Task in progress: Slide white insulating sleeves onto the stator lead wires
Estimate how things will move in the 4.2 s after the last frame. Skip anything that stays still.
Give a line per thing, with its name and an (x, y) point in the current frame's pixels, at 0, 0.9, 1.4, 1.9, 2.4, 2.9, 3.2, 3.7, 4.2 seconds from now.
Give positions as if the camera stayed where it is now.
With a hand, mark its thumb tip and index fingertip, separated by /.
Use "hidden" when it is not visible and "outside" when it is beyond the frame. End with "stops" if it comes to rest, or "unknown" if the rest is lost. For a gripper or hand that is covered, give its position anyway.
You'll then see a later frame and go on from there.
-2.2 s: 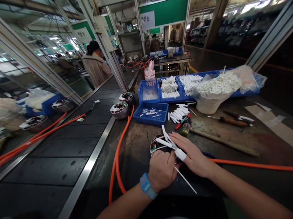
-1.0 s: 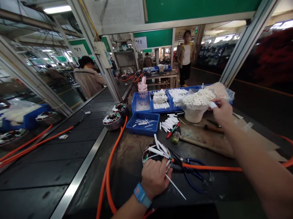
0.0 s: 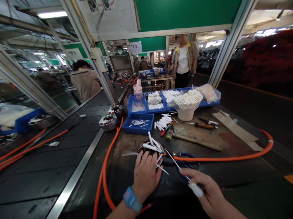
white cable tie: (176, 164) (173, 168) (172, 172) (173, 172) (176, 175) (175, 178) (162, 164) (162, 159) (165, 171)
left hand: (160, 166)/(158, 154) (160, 167)/(158, 157) (160, 167)/(158, 157) (160, 167)/(158, 158) (159, 167)/(156, 156) (160, 165)/(156, 162) (160, 162)/(161, 156) (156, 157)/(161, 156) (164, 166)/(168, 163)
right hand: (195, 187)/(191, 184) (193, 200)/(189, 195) (193, 211)/(190, 203) (193, 208)/(190, 202) (199, 204)/(192, 200) (197, 203)/(191, 200) (170, 167)/(167, 167) (166, 164)/(168, 160) (167, 166)/(166, 164)

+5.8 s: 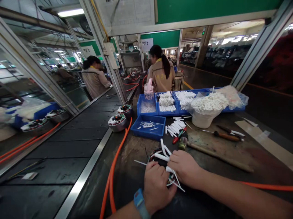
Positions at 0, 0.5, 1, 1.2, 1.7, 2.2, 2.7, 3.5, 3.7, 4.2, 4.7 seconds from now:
wound motor stator: (163, 165) (164, 171) (159, 164) (156, 170) (153, 175) (153, 172) (154, 172) (155, 172) (154, 171) (155, 172) (155, 174)
orange power cable: (261, 186) (249, 192) (224, 153) (200, 157) (208, 160) (211, 161) stops
white cable tie: (179, 187) (177, 184) (164, 142) (150, 144) (163, 157) (161, 154) stops
left hand: (174, 179)/(171, 179) (159, 190)/(164, 173) (181, 181)/(166, 170) (174, 200)/(163, 170) (155, 187)/(153, 161) (154, 189)/(157, 174) (154, 190)/(157, 166) (159, 187)/(158, 166) (157, 188)/(159, 167) (158, 189)/(159, 167) (154, 191)/(158, 163)
right hand: (168, 168)/(172, 171) (241, 191)/(224, 178) (213, 148)/(207, 142) (179, 143)/(175, 139) (181, 147)/(174, 135) (171, 185)/(164, 181) (173, 184)/(167, 182) (171, 178)/(166, 177) (169, 180)/(167, 181) (166, 212)/(161, 213) (169, 201)/(154, 193)

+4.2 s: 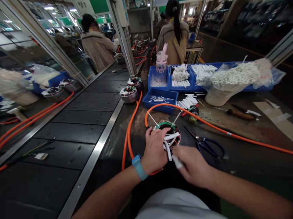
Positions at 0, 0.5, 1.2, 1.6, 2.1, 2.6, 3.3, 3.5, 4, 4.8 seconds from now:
left hand: (168, 147)/(171, 131) (165, 148)/(171, 128) (167, 147)/(175, 130) (169, 147)/(177, 134) (168, 147)/(175, 131) (171, 151)/(172, 134) (175, 151)/(169, 140) (175, 151)/(169, 140) (174, 158)/(169, 131) (167, 140)/(170, 134)
right hand: (176, 161)/(172, 161) (179, 154)/(167, 148) (172, 149)/(168, 149) (172, 145)/(167, 147) (171, 146)/(167, 148) (177, 137)/(174, 141) (169, 145)/(169, 147) (172, 139)/(170, 140) (178, 142)/(172, 137) (181, 156)/(172, 155)

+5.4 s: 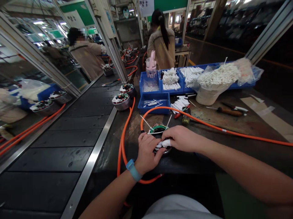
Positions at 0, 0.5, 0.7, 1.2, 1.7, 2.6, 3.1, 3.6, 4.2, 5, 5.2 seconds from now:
wound motor stator: (159, 138) (161, 139) (162, 139) (161, 139) (162, 140) (159, 141) (159, 138) (159, 140) (160, 140) (162, 143) (163, 144)
white insulating sleeve: hidden hidden (183, 102) (175, 140) (166, 155) (163, 148) hidden hidden hidden hidden hidden
left hand: (165, 149)/(163, 144) (165, 150)/(164, 141) (165, 151)/(164, 141) (169, 156)/(163, 140) (167, 155)/(163, 141) (166, 152)/(164, 146) (171, 152)/(167, 141) (164, 155)/(165, 147) (164, 152)/(165, 148) (171, 158)/(165, 149) (171, 159)/(166, 149)
right hand: (168, 143)/(163, 145) (179, 105)/(182, 105) (183, 105)/(183, 104) (183, 138)/(180, 138) (177, 160)/(166, 159) (168, 144)/(162, 146) (170, 143)/(163, 141) (172, 148)/(168, 147) (170, 148)/(169, 149) (181, 151)/(172, 149) (183, 151)/(174, 149)

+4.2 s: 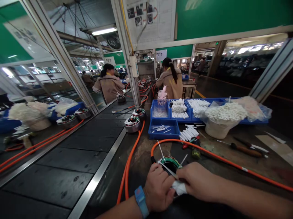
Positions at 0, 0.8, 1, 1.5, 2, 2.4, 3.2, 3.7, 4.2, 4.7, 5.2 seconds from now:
wound motor stator: (169, 173) (171, 176) (172, 178) (175, 175) (174, 175) (174, 176) (172, 177) (170, 174) (171, 174) (171, 176) (173, 176)
white cable tie: hidden hidden hidden hidden hidden hidden hidden hidden hidden (216, 144) (198, 217)
left hand: (175, 190)/(175, 185) (182, 201)/(175, 186) (182, 201)/(176, 186) (191, 210)/(178, 181) (185, 193)/(178, 182) (183, 194)/(178, 184) (185, 201)/(182, 181) (179, 189)/(183, 180) (176, 188)/(183, 178) (178, 188)/(184, 177) (180, 189)/(184, 178)
right hand: (181, 186)/(180, 187) (194, 192)/(183, 188) (197, 192)/(185, 188) (195, 195)/(184, 187) (194, 192)/(190, 188) (197, 197)/(187, 188) (185, 187)/(183, 190) (184, 184)/(181, 180) (236, 122)/(237, 119) (231, 166)/(225, 159) outside

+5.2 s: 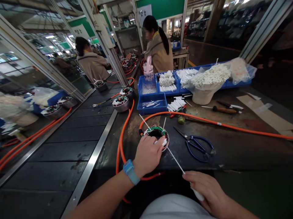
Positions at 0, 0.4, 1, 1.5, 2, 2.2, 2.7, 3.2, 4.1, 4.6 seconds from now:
white cable tie: (176, 161) (175, 165) (169, 154) (174, 164) (175, 164) (174, 165) (174, 164) (165, 147) (163, 150) (164, 150)
left hand: (162, 146)/(166, 139) (162, 146)/(166, 138) (162, 146)/(165, 139) (162, 147)/(165, 138) (162, 147)/(166, 138) (162, 146)/(166, 138) (163, 146)/(166, 138) (160, 145)/(160, 128) (161, 147)/(168, 142) (161, 147)/(168, 142)
right hand: (199, 192)/(189, 186) (200, 200)/(189, 193) (185, 182)/(176, 179) (200, 201)/(189, 192) (199, 204)/(188, 196) (200, 204)/(189, 198) (199, 204)/(189, 197) (163, 148)/(164, 147) (164, 154)/(167, 151) (163, 155)/(169, 151)

